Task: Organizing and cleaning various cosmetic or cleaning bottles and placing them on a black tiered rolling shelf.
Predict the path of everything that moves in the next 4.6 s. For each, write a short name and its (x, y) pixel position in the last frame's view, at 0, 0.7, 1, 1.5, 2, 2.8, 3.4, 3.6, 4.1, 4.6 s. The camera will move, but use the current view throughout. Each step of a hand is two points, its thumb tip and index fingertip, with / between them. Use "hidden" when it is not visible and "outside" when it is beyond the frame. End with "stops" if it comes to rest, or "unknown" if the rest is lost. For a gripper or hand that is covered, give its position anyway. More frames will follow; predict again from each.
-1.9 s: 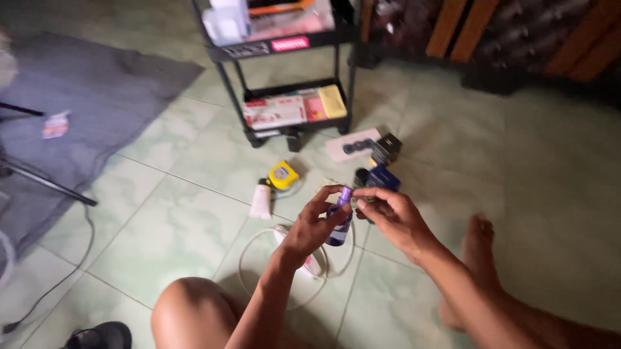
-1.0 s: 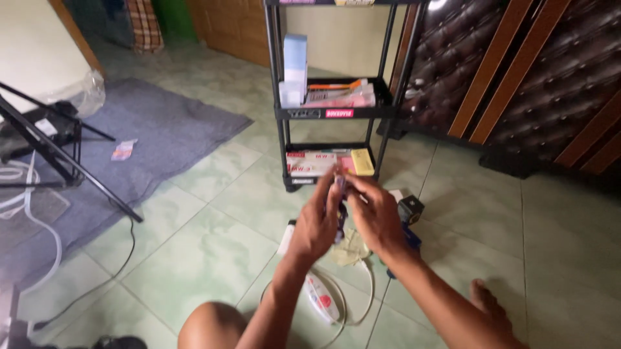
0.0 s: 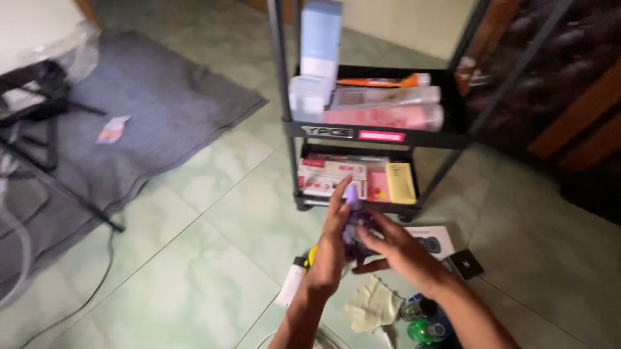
purple spray bottle: (356, 229) (397, 58) outside outside outside outside outside outside outside outside
left hand: (338, 207)/(343, 181) (377, 29)/(377, 41) outside outside outside outside outside outside outside outside
right hand: (361, 229)/(351, 210) (398, 86)/(382, 37) outside outside outside outside outside outside outside outside

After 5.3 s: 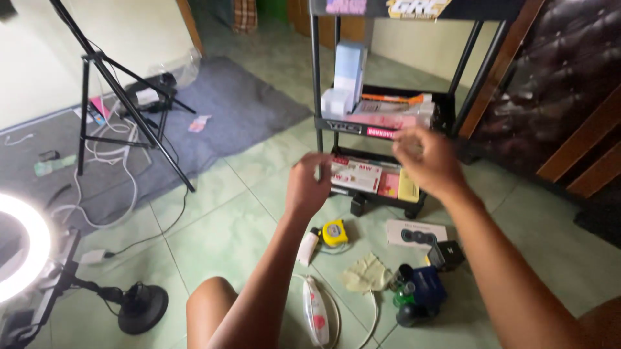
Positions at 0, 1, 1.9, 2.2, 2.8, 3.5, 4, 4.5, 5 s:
white tube with black cap: (309, 246) (309, 225) (327, 193) (328, 191) (332, 186) (353, 211) (352, 217) (332, 186) (352, 194)
pale yellow cloth: (366, 274) (360, 264) (334, 190) (336, 186) (346, 203) (367, 222) (374, 177) (338, 196) (364, 196)
left hand: (327, 164)/(331, 156) (312, 245)/(301, 226) (329, 206)/(343, 196) (338, 204)/(356, 190) (314, 188)/(332, 172) (337, 206)/(363, 210) (334, 200)/(339, 180) (317, 189)/(337, 173) (334, 189)/(362, 186)
right hand: (395, 148)/(398, 139) (358, 279)/(352, 273) (320, 224)/(327, 193) (329, 206)/(339, 175) (343, 211)/(347, 191) (371, 203)/(375, 223) (386, 197)/(380, 191) (336, 227)/(345, 183) (348, 235)/(360, 206)

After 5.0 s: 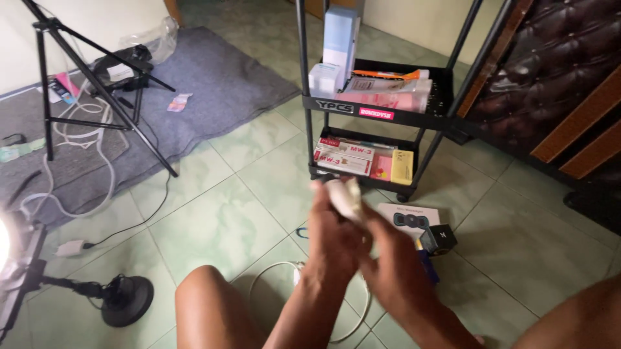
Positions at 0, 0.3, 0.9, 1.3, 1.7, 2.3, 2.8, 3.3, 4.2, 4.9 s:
white tube with black cap: (337, 193) (366, 194) (361, 183) (382, 176) (375, 210) (414, 87) outside outside outside outside
pale yellow cloth: (351, 197) (389, 222) (381, 222) (358, 255) stops
left hand: (317, 184)/(349, 182) (352, 185)/(351, 188) (332, 173)/(360, 197) (388, 203)/(383, 180) (364, 231)/(370, 229) (396, 139)/(404, 86) outside outside outside outside
right hand: (334, 240)/(347, 203) (384, 200)/(383, 207) (386, 190)/(398, 176) (391, 163)/(372, 176) (388, 190)/(364, 202) (412, 93)/(396, 91) outside outside outside outside

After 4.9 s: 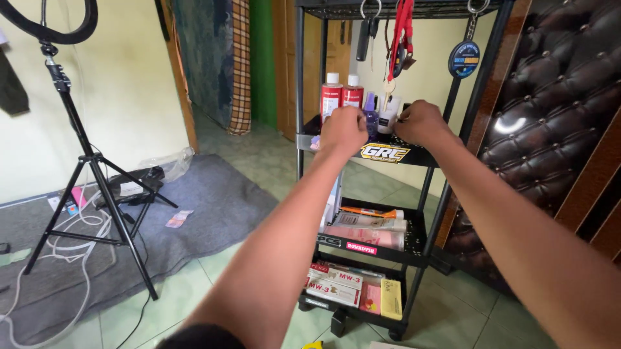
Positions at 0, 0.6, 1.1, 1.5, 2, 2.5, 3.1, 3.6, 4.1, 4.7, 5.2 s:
pale yellow cloth: outside outside outside outside outside (339, 338) (355, 224) (343, 230) (370, 249) (373, 223) (359, 211)
small black box: (339, 323) (339, 323) (339, 323) (339, 323) (333, 290) (341, 252) (373, 209) (375, 232) (425, 259) (431, 218) (401, 214)
left hand: (361, 125)/(362, 125) (332, 235)/(332, 225) outside/(323, 344) (324, 344)/(319, 319) (335, 321)/(328, 310) (336, 299)/(331, 293) (361, 250)/(354, 243) (355, 262)/(346, 243) (371, 272)/(368, 254) (389, 248)/(378, 232) (369, 241)/(359, 225)
right hand: (393, 130)/(403, 125) (388, 231)/(386, 222) (392, 335)/(387, 329) (351, 333)/(353, 322) (344, 340)/(346, 329) (350, 329)/(358, 329) (366, 231)/(360, 224) (359, 252)/(348, 238) (394, 251)/(373, 244) (396, 229)/(385, 214) (385, 219)/(370, 210)

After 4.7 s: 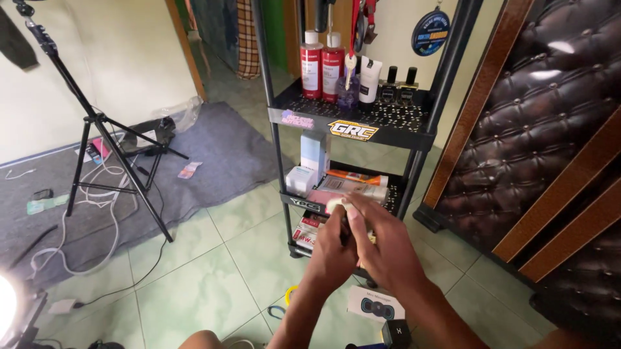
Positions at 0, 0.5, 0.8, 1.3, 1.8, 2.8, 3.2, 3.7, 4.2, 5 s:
pale yellow cloth: (336, 206) (323, 194) (317, 193) (329, 182) (314, 157) (296, 113) (323, 105) (308, 121) (325, 135) hidden
small black box: (344, 227) (330, 215) (321, 213) (331, 210) (320, 176) (304, 129) (316, 126) (315, 145) (315, 142) (386, 97)
left hand: (356, 226)/(349, 210) (340, 217)/(335, 201) (335, 208)/(331, 192) (340, 206)/(336, 193) (330, 173)/(326, 160) (316, 127)/(313, 114) (299, 99)/(327, 112) (296, 127)/(323, 124) (303, 131)/(328, 132) (371, 86)/(380, 88)
right hand: (353, 214)/(349, 197) (344, 205)/(336, 192) (336, 202)/(330, 188) (340, 197)/(336, 181) (328, 167)/(328, 145) (314, 119)/(307, 102) (317, 117)/(305, 106) (332, 125)/(325, 128) (324, 155)/(323, 135) (375, 110)/(381, 99)

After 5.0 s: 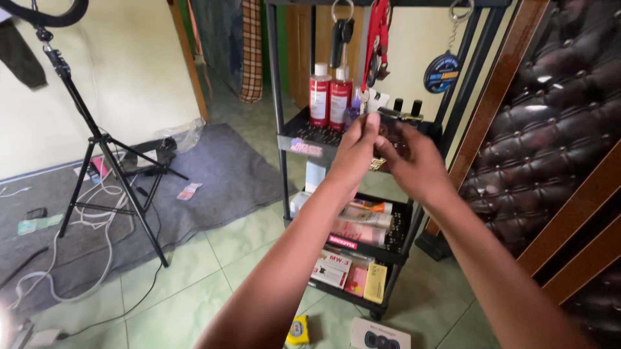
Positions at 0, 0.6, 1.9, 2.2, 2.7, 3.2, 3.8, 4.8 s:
white mini massager box: (380, 337) (380, 337) (380, 337) (380, 337) (380, 337) (381, 335) (304, 313) (268, 276)
left hand: (373, 116)/(382, 117) (374, 136)/(378, 124) (329, 282)/(326, 271) (312, 317)/(316, 306) (329, 335)/(329, 320) outside/(363, 347) (277, 303)/(301, 303) (278, 260)/(305, 251)
right hand: (378, 141)/(384, 128) (391, 135)/(403, 127) (353, 282)/(356, 274) (365, 316)/(365, 307) (365, 332)/(369, 319) (387, 342)/(394, 334) (320, 332)/(326, 318) (283, 283)/(294, 249)

